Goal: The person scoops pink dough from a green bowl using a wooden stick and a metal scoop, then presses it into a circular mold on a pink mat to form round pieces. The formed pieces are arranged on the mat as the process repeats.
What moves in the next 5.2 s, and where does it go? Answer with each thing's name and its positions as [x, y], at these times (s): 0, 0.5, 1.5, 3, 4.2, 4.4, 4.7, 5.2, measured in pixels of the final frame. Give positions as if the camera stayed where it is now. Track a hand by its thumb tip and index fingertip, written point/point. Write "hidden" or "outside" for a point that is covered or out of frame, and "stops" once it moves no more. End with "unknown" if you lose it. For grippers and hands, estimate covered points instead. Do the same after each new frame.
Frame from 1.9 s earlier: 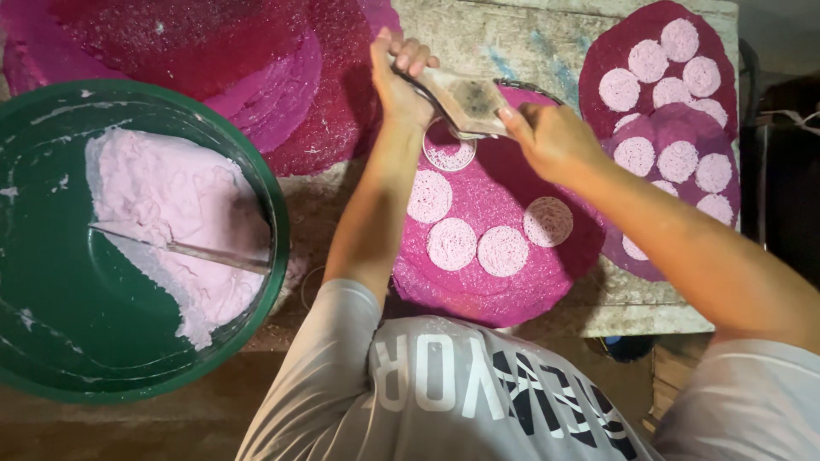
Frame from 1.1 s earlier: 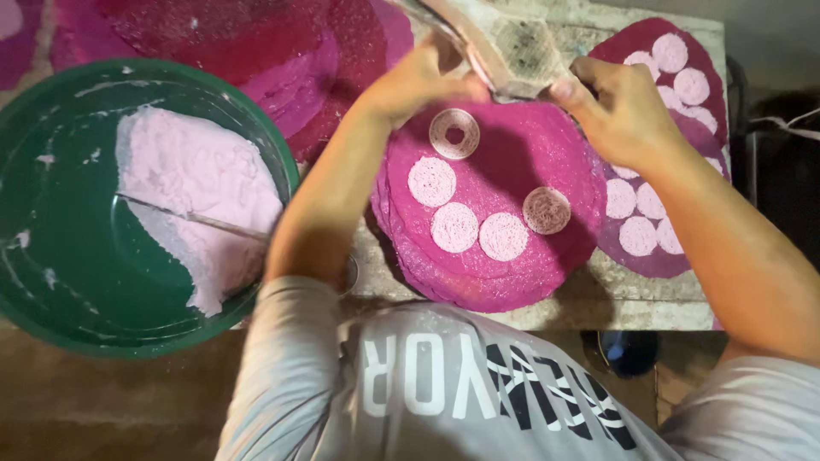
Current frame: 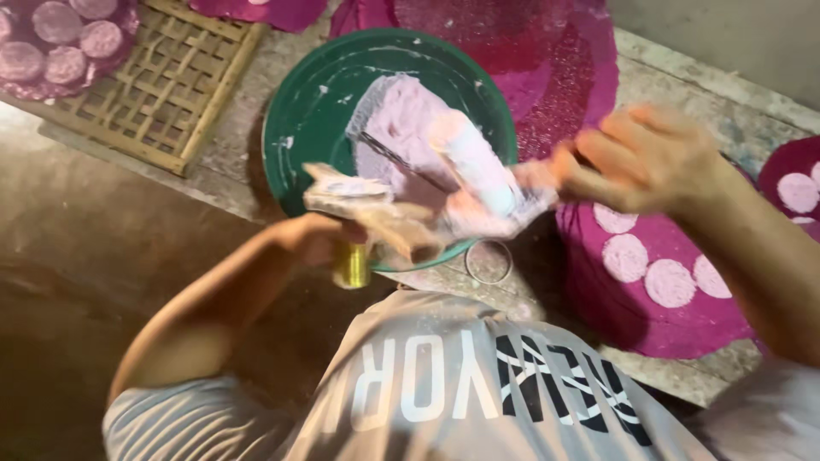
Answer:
wooden dough press with brass barrel: [416, 218] [340, 178] [355, 149] [342, 146] [387, 144] [394, 154] [278, 120] [490, 209]
wooden stick: [407, 164] [430, 163] [473, 160] [425, 156] [460, 166] [483, 170] [506, 183] [405, 149]
left hand: [352, 230]/[388, 209] [362, 212]/[359, 186] [375, 180]/[381, 163] [373, 150]/[343, 108] [390, 138]/[354, 70] [408, 166]/[398, 104] [317, 128]/[309, 98] [467, 256]/[490, 212]
right hand: [558, 156]/[573, 151] [466, 205]/[461, 194] [472, 168]/[467, 137] [472, 191]/[464, 162] [479, 176]/[473, 175] [444, 178]/[447, 168] [481, 188]/[471, 176] [619, 157]/[539, 103]

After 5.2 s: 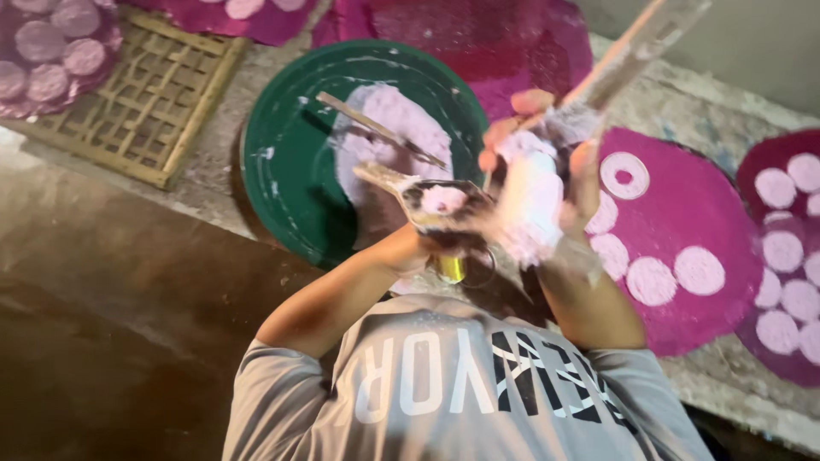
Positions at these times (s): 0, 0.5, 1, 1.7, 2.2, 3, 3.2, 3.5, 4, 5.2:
wooden dough press with brass barrel: [480, 205] [591, 275] [708, 227] [685, 158] [690, 156] [806, 224] outside outside outside [700, 240]
thin white ring mold: [624, 175] [624, 175] [624, 175] [624, 175] [624, 175] [624, 175] [633, 186] [633, 189] [670, 239] hidden
left hand: [460, 252]/[481, 207] [572, 292]/[578, 280] [671, 267]/[703, 212] [627, 73]/[641, 84] [627, 72]/[661, 80] [614, 207]/[637, 191] [615, 206]/[635, 173] [632, 216]/[633, 148] [648, 255]/[652, 240] [613, 157]/[634, 176]
right hand: [604, 148]/[523, 97] [640, 329]/[665, 320] [793, 265]/[700, 254] [720, 179]/[695, 223] [733, 175]/[697, 212] outside/[747, 249] outside/[763, 271] outside/[793, 309] outside [747, 253]/[728, 294]

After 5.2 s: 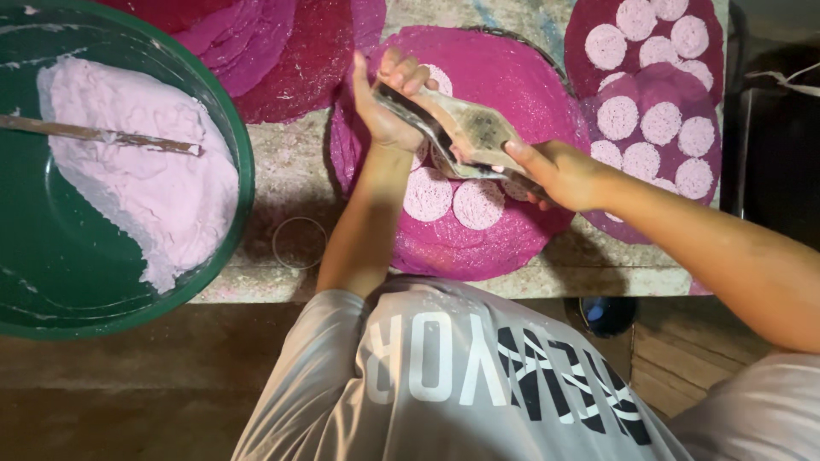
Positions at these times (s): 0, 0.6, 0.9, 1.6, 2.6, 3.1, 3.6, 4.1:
wooden dough press with brass barrel: [471, 137] [457, 113] [481, 127] [466, 116] [664, 199] outside [105, 349] [13, 336]
left hand: [355, 57]/[384, 78] [349, 25]/[374, 51] [383, 44]/[404, 63] [363, 28]/[395, 33] [589, 242]/[688, 176] [396, 446]/[435, 404] [88, 370]/[123, 335] [61, 365]/[68, 333]
right hand: [512, 142]/[519, 185] [491, 127]/[502, 156] [518, 129]/[532, 177] [516, 145]/[490, 151] [644, 300]/[639, 271] outside/[509, 403] [246, 276]/[239, 268] [59, 258]/[21, 247]

